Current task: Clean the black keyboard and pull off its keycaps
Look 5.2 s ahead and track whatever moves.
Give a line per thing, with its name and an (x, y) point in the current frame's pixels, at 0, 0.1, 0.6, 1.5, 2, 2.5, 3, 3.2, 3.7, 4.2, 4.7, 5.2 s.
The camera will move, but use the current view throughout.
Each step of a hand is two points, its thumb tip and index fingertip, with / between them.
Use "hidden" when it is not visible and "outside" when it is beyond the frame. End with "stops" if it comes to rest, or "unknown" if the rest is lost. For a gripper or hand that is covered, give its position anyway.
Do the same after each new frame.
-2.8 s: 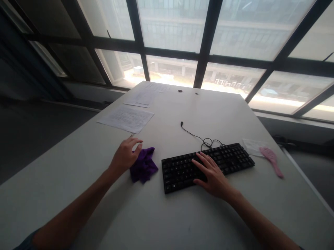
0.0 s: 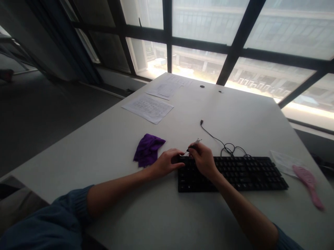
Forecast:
wire keycap puller with black handle: (192, 147) (190, 146) (186, 146) (199, 143) (197, 141) (187, 144) (185, 145) (186, 144) (182, 149) (185, 150) (188, 146) (189, 150)
left hand: (186, 165)/(186, 156) (186, 166)/(186, 156) (184, 162)/(186, 156) (185, 194)/(186, 152) (184, 179)/(185, 145) (187, 181)/(184, 147) (187, 178)/(182, 149) (187, 177)/(182, 149) (187, 177)/(182, 149) (187, 177)/(183, 150) (186, 172)/(182, 148) (184, 155)/(182, 151)
right hand: (190, 149)/(190, 150) (187, 148)/(187, 149) (185, 149)/(184, 152) (196, 143)/(197, 147) (196, 139)/(198, 144) (185, 146)/(186, 148) (184, 146)/(184, 148) (184, 145)/(184, 147) (181, 150)/(180, 153) (180, 152)/(181, 156) (183, 148)/(184, 152) (181, 152)/(180, 154)

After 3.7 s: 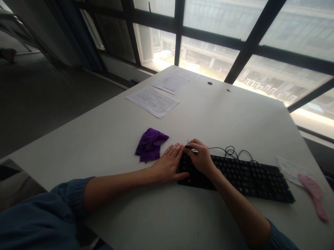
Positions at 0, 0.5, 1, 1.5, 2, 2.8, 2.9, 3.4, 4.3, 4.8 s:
wire keycap puller with black handle: (188, 147) (191, 149) (194, 145) (194, 149) (196, 146) (203, 141) (203, 141) (202, 141) (205, 138) (201, 143)
black keycap: hidden hidden hidden (181, 148) (184, 147) (194, 123) (194, 121) stops
left hand: (189, 176)/(186, 147) (190, 176)/(186, 148) (189, 171)/(186, 146) (188, 153)/(187, 149) (186, 153)/(185, 145) (193, 124)/(196, 121) (193, 122)/(196, 119) (193, 121)/(197, 115) (189, 149)/(193, 143) (193, 163)/(196, 150)
right hand: (185, 148)/(184, 151) (185, 150)/(185, 155) (187, 146)/(188, 150) (186, 150)/(185, 152) (187, 149)/(185, 150) (195, 142)/(192, 143) (195, 141)/(192, 144) (194, 141)/(192, 144) (199, 142)/(199, 139) (196, 146)/(198, 150)

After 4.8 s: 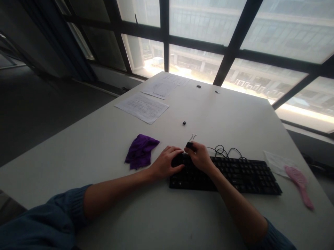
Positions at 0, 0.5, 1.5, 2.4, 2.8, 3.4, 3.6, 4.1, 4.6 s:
wire keycap puller with black handle: (190, 146) (189, 146) (185, 152) (186, 153) (189, 152) (189, 152) (189, 152) stops
right hand: (185, 149)/(187, 152) (185, 150)/(187, 153) (183, 155)/(186, 159) stops

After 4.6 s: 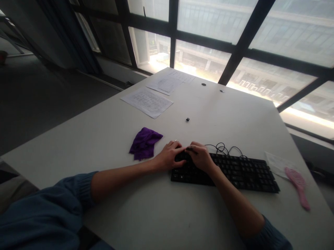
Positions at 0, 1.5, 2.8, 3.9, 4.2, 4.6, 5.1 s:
wire keycap puller with black handle: (190, 149) (192, 150) (199, 138) stops
black keycap: hidden hidden (182, 136) (188, 118) stops
left hand: (185, 162)/(188, 151) (186, 154)/(186, 152) (184, 138)/(184, 135) (188, 121)/(192, 115) (187, 119)/(191, 115) (192, 121)/(193, 118) (192, 121)/(193, 117)
right hand: (187, 150)/(187, 155) (184, 153)/(184, 155) (192, 140)/(192, 144) stops

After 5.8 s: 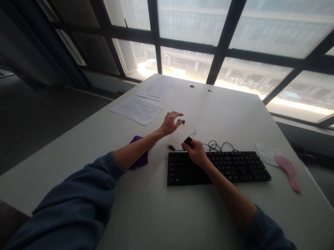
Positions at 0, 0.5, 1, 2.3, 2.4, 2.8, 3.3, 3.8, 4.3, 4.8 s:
wire keycap puller with black handle: (188, 141) (189, 139) (189, 137) (185, 139) (185, 140) (183, 143) (183, 146) (187, 145) stops
left hand: (181, 121)/(183, 116) (179, 168)/(181, 151) (175, 165)/(177, 147) (175, 163)/(177, 148) (175, 162)/(177, 147) (182, 155)/(184, 147) (181, 152)/(183, 150) (182, 152)/(184, 151) (182, 154)/(183, 147) (180, 153)/(181, 145)
right hand: (183, 144)/(184, 148) (183, 142)/(185, 141) (183, 138)/(185, 138) (182, 143)/(185, 146) (182, 144)/(185, 147) (181, 146)/(183, 150) (181, 149)/(182, 153) (184, 146)/(183, 148) stops

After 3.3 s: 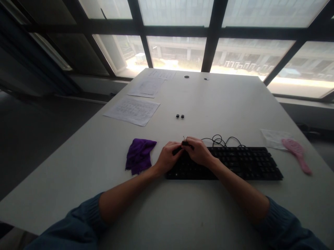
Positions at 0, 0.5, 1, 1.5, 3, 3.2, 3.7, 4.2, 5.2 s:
wire keycap puller with black handle: (185, 143) (189, 141) (191, 140) (190, 139) (189, 137) stops
black keycap: hidden hidden hidden hidden hidden (184, 146) (181, 143) (180, 118) hidden
left hand: (184, 150)/(186, 147) (185, 150)/(187, 147) (185, 151)/(185, 144) (183, 151)/(183, 142) (182, 150)/(183, 142) (182, 149)/(186, 145) (180, 145)/(182, 142) (180, 121)/(181, 119) (187, 118)/(187, 115)
right hand: (184, 146)/(186, 150) (186, 143)/(186, 145) (186, 143)/(186, 144) (185, 142)/(187, 145) stops

